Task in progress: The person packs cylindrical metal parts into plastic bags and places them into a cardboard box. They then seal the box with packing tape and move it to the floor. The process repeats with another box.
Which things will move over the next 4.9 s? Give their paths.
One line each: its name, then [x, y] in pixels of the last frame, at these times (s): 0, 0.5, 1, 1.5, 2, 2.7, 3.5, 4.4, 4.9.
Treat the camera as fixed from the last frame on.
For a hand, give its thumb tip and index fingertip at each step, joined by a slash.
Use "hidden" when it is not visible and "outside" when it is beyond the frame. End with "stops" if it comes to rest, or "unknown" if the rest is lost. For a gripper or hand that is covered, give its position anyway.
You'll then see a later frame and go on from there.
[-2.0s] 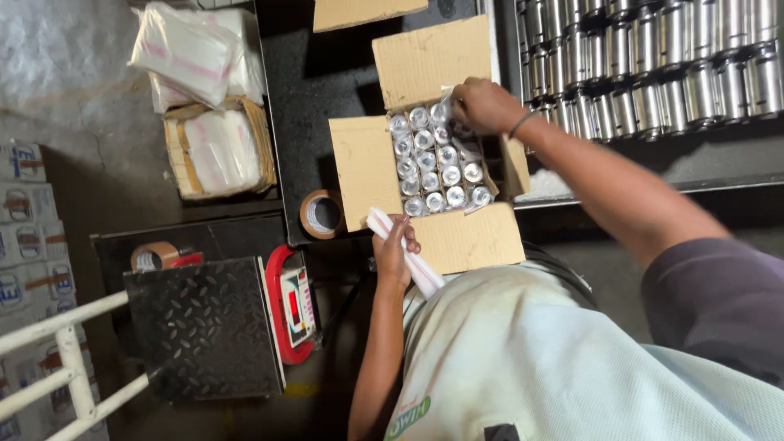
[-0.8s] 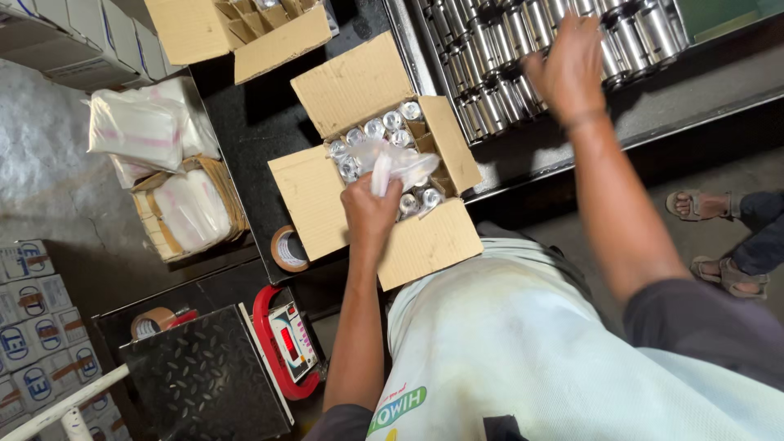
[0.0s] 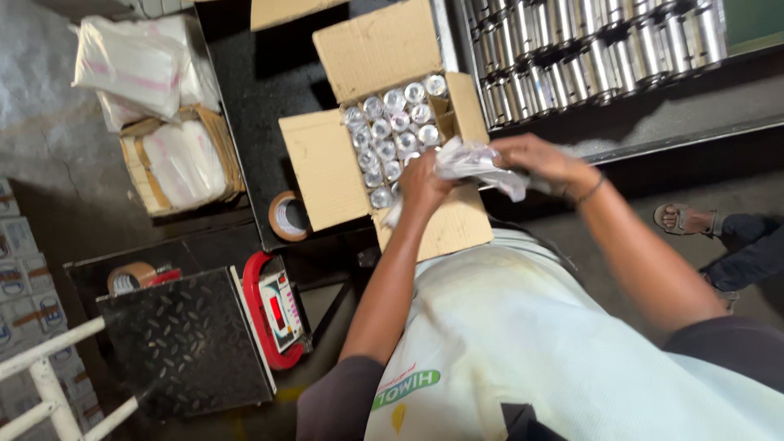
bundle of clear plastic bags: [410, 194] [408, 212] [413, 189] [409, 151] [438, 189] [412, 219] [390, 149] [402, 210] [407, 207]
shiny metal cylinder: [480, 159] [456, 170] stops
left hand: [450, 173]/[434, 158] [416, 181]/[422, 179] [436, 151]/[431, 148] [426, 148]/[416, 153] [459, 170]/[461, 177] [420, 195]/[425, 191] [405, 157]/[399, 165] [400, 172]/[411, 180] [420, 183]/[415, 170]
right hand: [489, 159]/[466, 156] [466, 165]/[460, 140] [458, 150]/[457, 157] [557, 32]/[594, 7] [463, 172]/[456, 151] [434, 178]/[435, 151] [523, 54]/[553, 30] [444, 146]/[445, 128] [424, 145]/[427, 127]

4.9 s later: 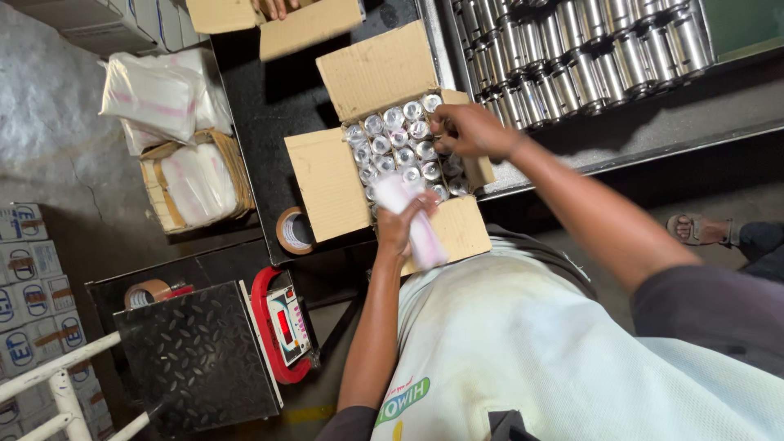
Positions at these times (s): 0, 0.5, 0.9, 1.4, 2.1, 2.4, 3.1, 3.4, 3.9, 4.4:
cardboard box with dividers: [404, 154] [404, 154] [404, 154] [404, 154] [404, 154] [419, 169] [395, 209] [395, 209] [405, 201] [402, 207]
brown packing tape roll: [296, 232] [296, 232] [296, 232] [296, 232] [296, 232] [296, 232] [296, 232] [296, 232] [299, 244] [410, 196]
bundle of clear plastic bags: [412, 220] [430, 179] [395, 173] [408, 201] [379, 259] [382, 259] [371, 235] [365, 236] [396, 247] [387, 246]
shiny metal cylinder: hidden hidden [498, 51] [449, 202] [454, 122] [459, 135] hidden hidden hidden hidden
left hand: [424, 197]/[419, 185] [446, 179]/[436, 185] [412, 167]/[405, 177] [407, 165]/[413, 170] [395, 256]/[380, 243] [396, 227]/[393, 227] [383, 221]/[378, 183] [393, 216]/[376, 194] [419, 223]/[412, 203] [426, 217]/[393, 199]
right hand: [426, 160]/[429, 143] [456, 194]/[437, 171] [488, 76]/[515, 80] [449, 180]/[436, 199] [448, 123]/[456, 125] [491, 213]/[489, 228] [419, 255]/[419, 218] [430, 245]/[432, 183] [326, 255]/[316, 245] [417, 185]/[419, 188]

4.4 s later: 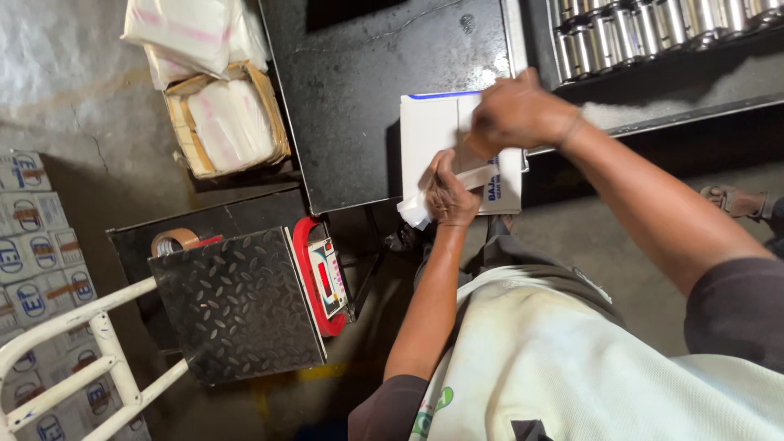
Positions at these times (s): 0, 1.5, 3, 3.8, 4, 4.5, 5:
cardboard box with dividers: [461, 153] [460, 153] [459, 148] [461, 158] [461, 167] [454, 159] [478, 148]
brown packing tape roll: [480, 137] [478, 134] [474, 141] [461, 86] [453, 95] [434, 118] [346, 178]
bundle of clear plastic bags: [435, 198] [431, 203] [428, 196] [441, 206] [444, 213] [423, 252] [430, 231]
left hand: [478, 169]/[447, 146] [480, 181]/[476, 159] [479, 176]/[471, 143] [486, 172]/[451, 164] [490, 216]/[450, 209] [434, 233]/[415, 239] [422, 208]/[426, 211]
right hand: [478, 131]/[476, 135] [478, 171]/[482, 148] [491, 148]/[483, 129] [430, 102]/[442, 82] [401, 120]/[407, 93] [421, 107]/[423, 104] [501, 100]/[495, 82]

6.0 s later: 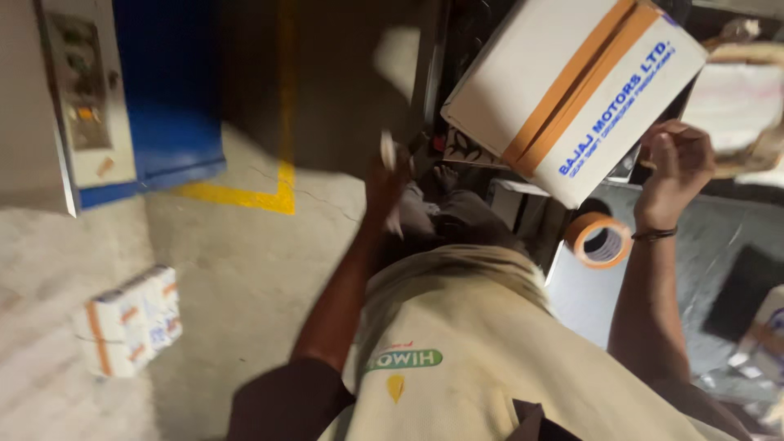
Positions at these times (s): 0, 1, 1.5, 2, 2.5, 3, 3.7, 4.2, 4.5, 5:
cardboard box with dividers: [573, 96] [264, 330] [196, 416] [158, 395] hidden hidden hidden hidden hidden hidden
cardboard box with dividers: hidden hidden hidden hidden hidden [667, 323] [639, 340] [619, 324] [633, 332] [633, 332]
bundle of clear plastic bags: [391, 178] [282, 355] [213, 372] [169, 382] [270, 290] [366, 188] [586, 258] [573, 239] [557, 278] [599, 309]
left hand: [403, 146]/[395, 150] [269, 350]/[286, 341] [219, 411]/[229, 402] [157, 387]/[166, 380] [263, 294]/[270, 288] [404, 198]/[401, 189] [559, 285]/[606, 272] [570, 257]/[581, 246] [575, 289]/[572, 288] [584, 325]/[597, 315]
right hand: [682, 119]/[682, 116] [196, 298]/[211, 307] [159, 430]/[167, 430] [168, 390]/[169, 386] [252, 359]/[255, 353] [589, 342]/[605, 351] [547, 336]/[548, 340] [556, 333]/[549, 332] [552, 322]/[549, 322] [598, 363]/[607, 366]

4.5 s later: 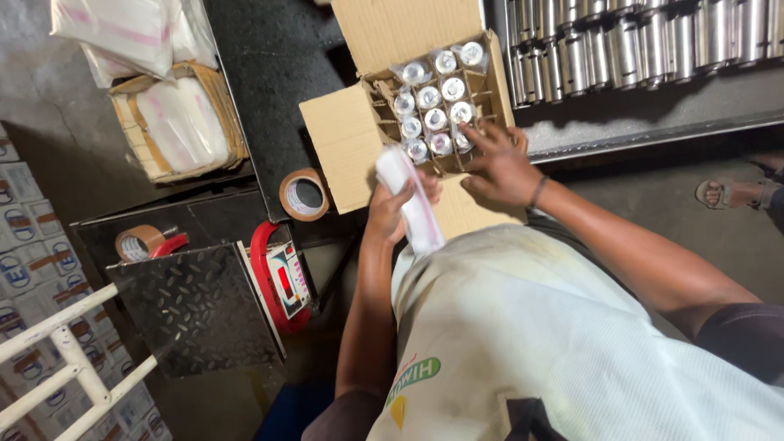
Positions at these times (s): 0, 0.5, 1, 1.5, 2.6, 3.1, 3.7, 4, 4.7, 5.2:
bundle of clear plastic bags: [409, 198] [432, 134] [428, 144] [426, 165] [452, 176] [442, 144] [398, 195] [409, 203] [428, 133] [488, 158]
shiny metal cylinder: hidden hidden [562, 58] [483, 174] hidden hidden [433, 174] stops
shiny metal cylinder: hidden hidden hidden hidden hidden [576, 74] [505, 157] [446, 164] stops
shiny metal cylinder: hidden hidden hidden hidden hidden hidden hidden hidden [593, 49] [473, 129]
left hand: [414, 177]/[421, 165] [456, 144]/[442, 127] [445, 143]/[436, 142] [437, 138]/[441, 137] [482, 176]/[471, 165] [460, 141]/[451, 137] [398, 155]/[401, 160] [421, 180]/[415, 167] [445, 134]/[438, 129] [499, 150]/[497, 137]
right hand: [462, 182]/[466, 179] [478, 153]/[486, 130] [552, 86]/[574, 95] [496, 164]/[469, 173] [503, 193]/[485, 145] [585, 95]/[584, 106] [487, 167]/[495, 132] [464, 178]/[461, 150] [563, 70]/[587, 16] [507, 153]/[509, 124]

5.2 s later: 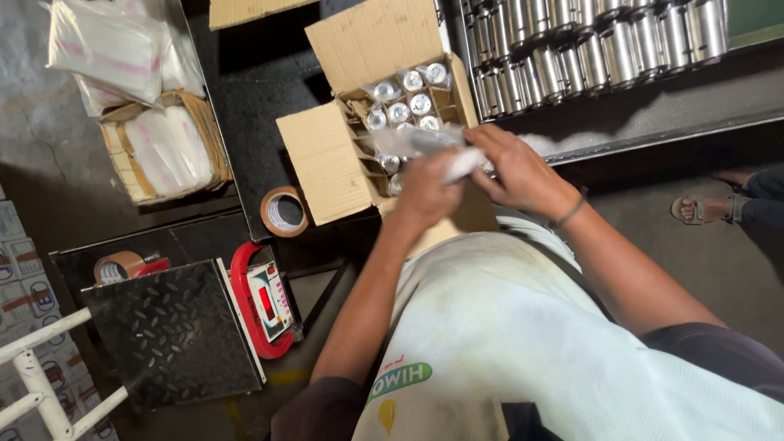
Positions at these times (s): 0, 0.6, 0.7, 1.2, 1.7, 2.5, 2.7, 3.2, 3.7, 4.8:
bundle of clear plastic bags: [456, 168] [394, 213] [402, 206] [405, 165] [408, 151] [400, 210] [405, 213] [418, 188] [408, 155] [407, 217]
shiny metal cylinder: [441, 142] [443, 169] [441, 168] hidden hidden [443, 170] stops
shiny metal cylinder: hidden hidden hidden hidden hidden hidden hidden hidden [566, 75] [454, 134]
left hand: [465, 160]/[463, 147] [398, 179]/[401, 180] [407, 187]/[416, 177] [433, 150]/[432, 155] [424, 151]/[413, 160] [399, 178]/[402, 183] [408, 194]/[416, 181] [423, 155]/[427, 145] [426, 159]/[416, 159] [411, 183]/[413, 184]
right hand: [475, 164]/[475, 138] [439, 176]/[462, 155] [443, 169]/[462, 152] [456, 156]/[463, 152] [540, 26]/[561, 18] [467, 182]/[456, 166] [474, 158]/[469, 144] [453, 133]/[459, 143] [531, 109]/[556, 90] [465, 134]/[453, 116]

